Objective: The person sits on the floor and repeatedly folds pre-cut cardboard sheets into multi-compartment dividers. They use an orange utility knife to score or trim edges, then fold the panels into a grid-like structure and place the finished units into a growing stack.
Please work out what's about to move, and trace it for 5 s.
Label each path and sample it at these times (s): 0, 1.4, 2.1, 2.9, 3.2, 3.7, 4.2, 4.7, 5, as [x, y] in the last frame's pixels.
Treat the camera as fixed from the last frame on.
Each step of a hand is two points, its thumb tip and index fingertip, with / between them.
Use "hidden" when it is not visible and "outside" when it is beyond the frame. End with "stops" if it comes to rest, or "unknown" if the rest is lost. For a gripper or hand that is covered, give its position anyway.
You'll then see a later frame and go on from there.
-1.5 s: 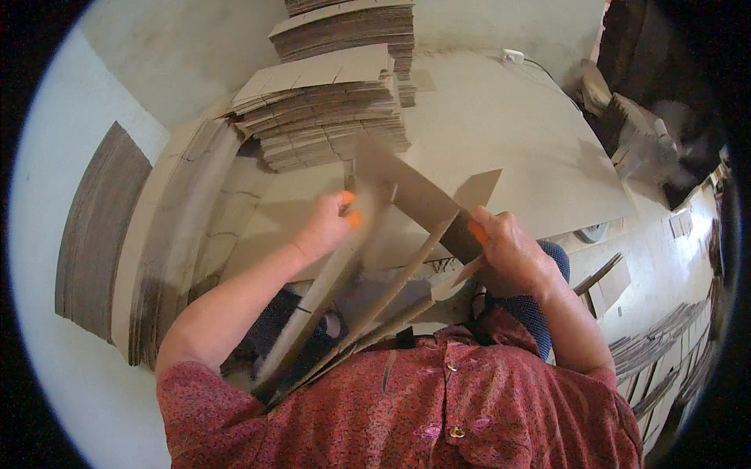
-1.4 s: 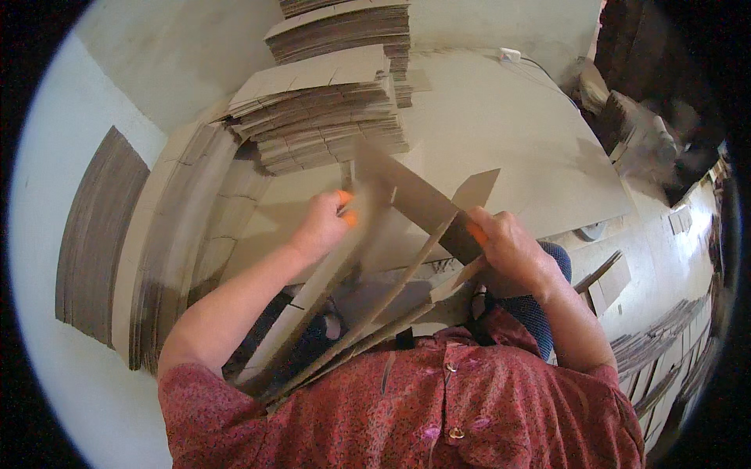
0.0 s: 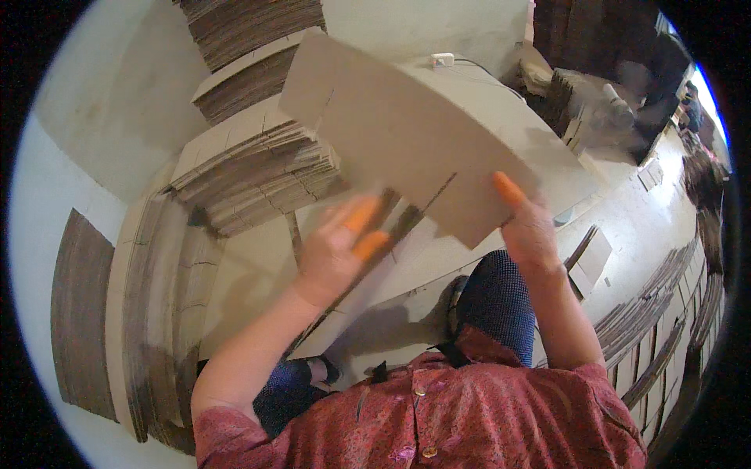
cardboard grid divider: [381, 240] [381, 240] [381, 240] [422, 231] [413, 229] [401, 224] [395, 205] [386, 214] [386, 214]
short slotted cardboard strip: [405, 135] [427, 169] [429, 191] [432, 208] [429, 210] [418, 207] [423, 181] [414, 185] hidden
short slotted cardboard strip: [235, 135] [235, 135] [235, 135] [235, 135] [235, 135] [235, 135] [238, 130] [233, 128] [369, 155]
left hand: [382, 236]/[376, 204] [299, 259]/[297, 249] [347, 246]/[344, 226] [398, 229]/[385, 223] [362, 208]/[343, 198] [344, 196]/[327, 195] [278, 129]/[274, 117] [260, 120]/[263, 113] [361, 207]/[353, 172]
right hand: [495, 191]/[494, 171] [517, 201]/[511, 192] [503, 221]/[500, 216] [498, 245]/[496, 239] [503, 247]/[506, 217] [497, 243]/[479, 216] [494, 205]/[483, 181] [460, 191]/[459, 167] [463, 189]/[455, 181]

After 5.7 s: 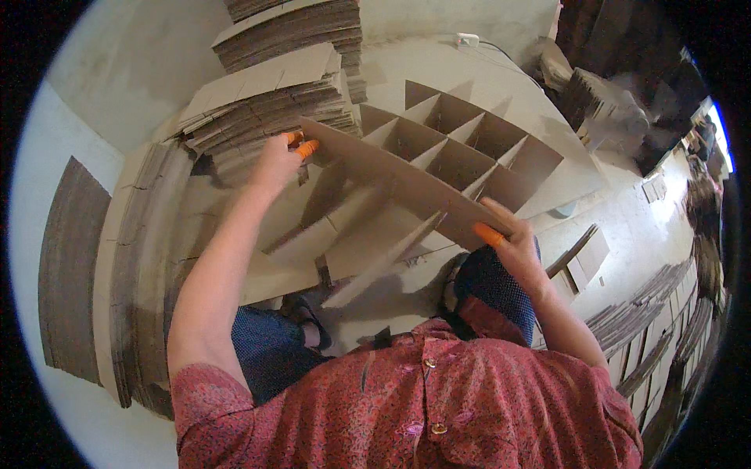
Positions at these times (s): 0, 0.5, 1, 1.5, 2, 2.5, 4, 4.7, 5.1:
cardboard grid divider: [422, 170] [420, 183] [404, 171] [404, 171] [404, 171] [404, 171] [505, 175] [610, 287] [585, 286]
short slotted cardboard strip: [261, 80] [261, 80] [246, 96] [360, 172] [329, 186] [349, 204] hidden hidden hidden
left hand: [316, 146]/[305, 142] [333, 172]/[329, 155] [287, 90]/[287, 82] [292, 162]/[275, 137] [252, 148]/[252, 141] [266, 178]/[258, 168] [387, 236]/[384, 216] [372, 230]/[375, 217] [364, 235]/[367, 224]
right hand: [480, 229]/[487, 199] [481, 232]/[458, 196] [462, 205]/[458, 167] [458, 188]/[446, 183] [435, 233]/[429, 228] [429, 247]/[429, 221] [493, 233]/[506, 195] [585, 299]/[601, 294] [570, 293]/[580, 289]

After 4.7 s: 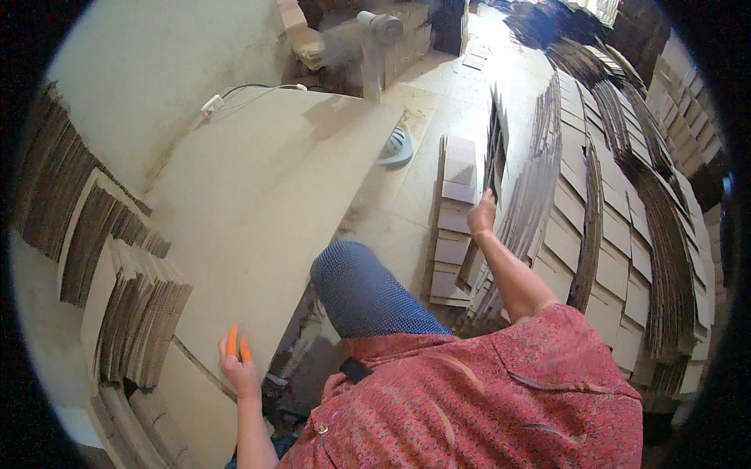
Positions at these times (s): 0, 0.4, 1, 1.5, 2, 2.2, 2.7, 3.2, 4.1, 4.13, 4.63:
cardboard grid divider: [493, 176] [473, 193] [457, 207] stops
right hand: [479, 207]/[491, 189] [466, 212]/[472, 199] [412, 225]/[418, 220] unknown

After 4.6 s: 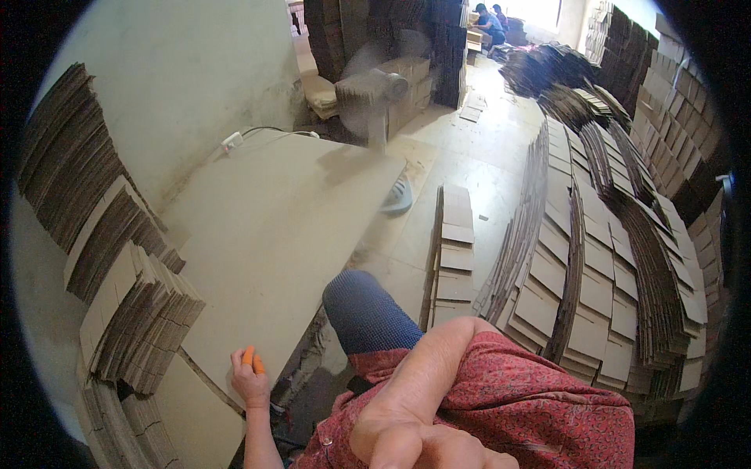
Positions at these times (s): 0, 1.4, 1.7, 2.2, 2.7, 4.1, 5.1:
short slotted cardboard strip: [108, 299] [108, 299] [108, 299] [105, 304] [138, 312] [225, 339] [231, 361]
long slotted cardboard strip: hidden hidden hidden hidden hidden outside [257, 443]
left hand: [257, 358]/[251, 349] [260, 355]/[255, 346] [257, 360]/[253, 353] [130, 289]/[115, 276] [199, 327]/[198, 306] [194, 414]/[191, 414] [229, 392]/[209, 385]
right hand: outside outside outside [292, 386]/[266, 356] [297, 334]/[286, 328] [308, 342]/[305, 339] [287, 356]/[270, 320]

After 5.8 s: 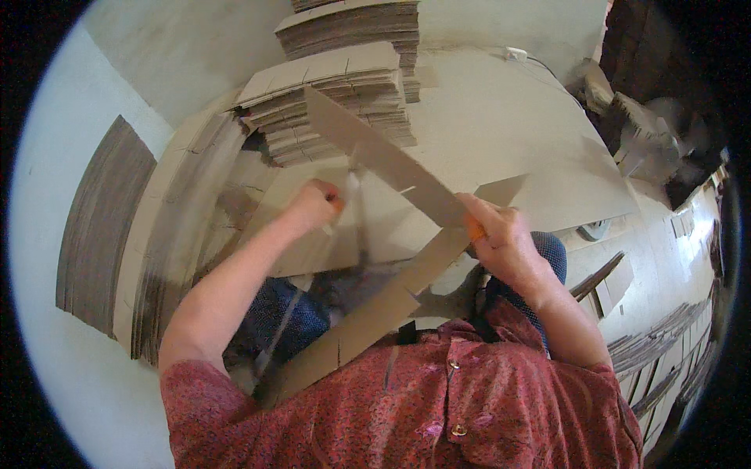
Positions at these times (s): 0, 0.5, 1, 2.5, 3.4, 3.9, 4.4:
short slotted cardboard strip: [387, 162] [419, 202] [413, 204] [468, 169] [521, 146] stops
long slotted cardboard strip: [381, 311] [396, 314] [368, 315] [418, 283] [442, 231] stops
long slotted cardboard strip: [311, 270] [347, 295] [334, 296] [414, 241] [460, 188] stops
long slotted cardboard strip: [153, 205] [153, 205] [151, 213] [391, 223] [454, 161] stops
short slotted cardboard strip: [317, 68] [317, 68] [317, 68] [317, 68] [321, 54] [518, 97] [513, 134]
left hand: [342, 203]/[338, 202] [323, 184]/[311, 167] [184, 176]/[180, 177] [365, 110]/[345, 81] [331, 57]/[333, 52] [442, 167]/[432, 143] [384, 198]/[385, 190]
right hand: [470, 220]/[462, 203] [474, 223]/[457, 183] [458, 221]/[436, 181] [509, 180]/[495, 156] [517, 149]/[522, 132] [592, 176]/[588, 162] [578, 204]/[575, 198]

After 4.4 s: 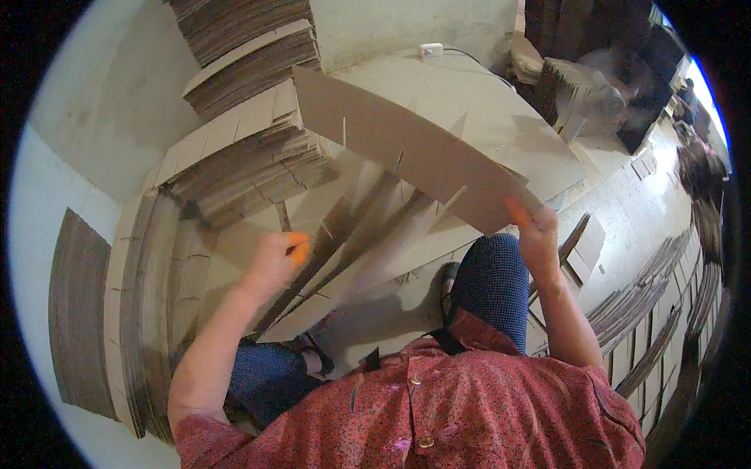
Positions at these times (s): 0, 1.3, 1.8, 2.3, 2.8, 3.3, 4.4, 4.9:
long slotted cardboard strip: [370, 267] [370, 267] [370, 267] [370, 267] [404, 288] [403, 288] [410, 257] hidden
long slotted cardboard strip: [358, 240] [358, 240] [358, 240] [358, 240] [352, 274] [340, 264] [361, 228] hidden
long slotted cardboard strip: [329, 229] [329, 229] [329, 229] [329, 229] [312, 234] [297, 244] [311, 214] hidden
short slotted cardboard strip: [417, 150] [410, 181] [410, 181] [420, 186] [421, 194] [409, 186] [401, 178] [401, 178]
short slotted cardboard strip: [229, 127] [229, 127] [229, 127] [229, 127] [229, 127] [229, 127] [204, 123] [385, 211]
left hand: [306, 250]/[306, 240] [280, 240]/[281, 235] [396, 248]/[393, 230] [405, 230]/[396, 207] [380, 214]/[370, 207] [340, 206]/[337, 198] [228, 133]/[230, 119] [373, 306]/[379, 285]
right hand: [510, 203]/[505, 196] [503, 210]/[499, 204] [494, 214]/[490, 206] [491, 233]/[502, 196] [498, 235]/[475, 203] [493, 225]/[470, 194] [467, 203]/[473, 173] [447, 240]/[432, 235]

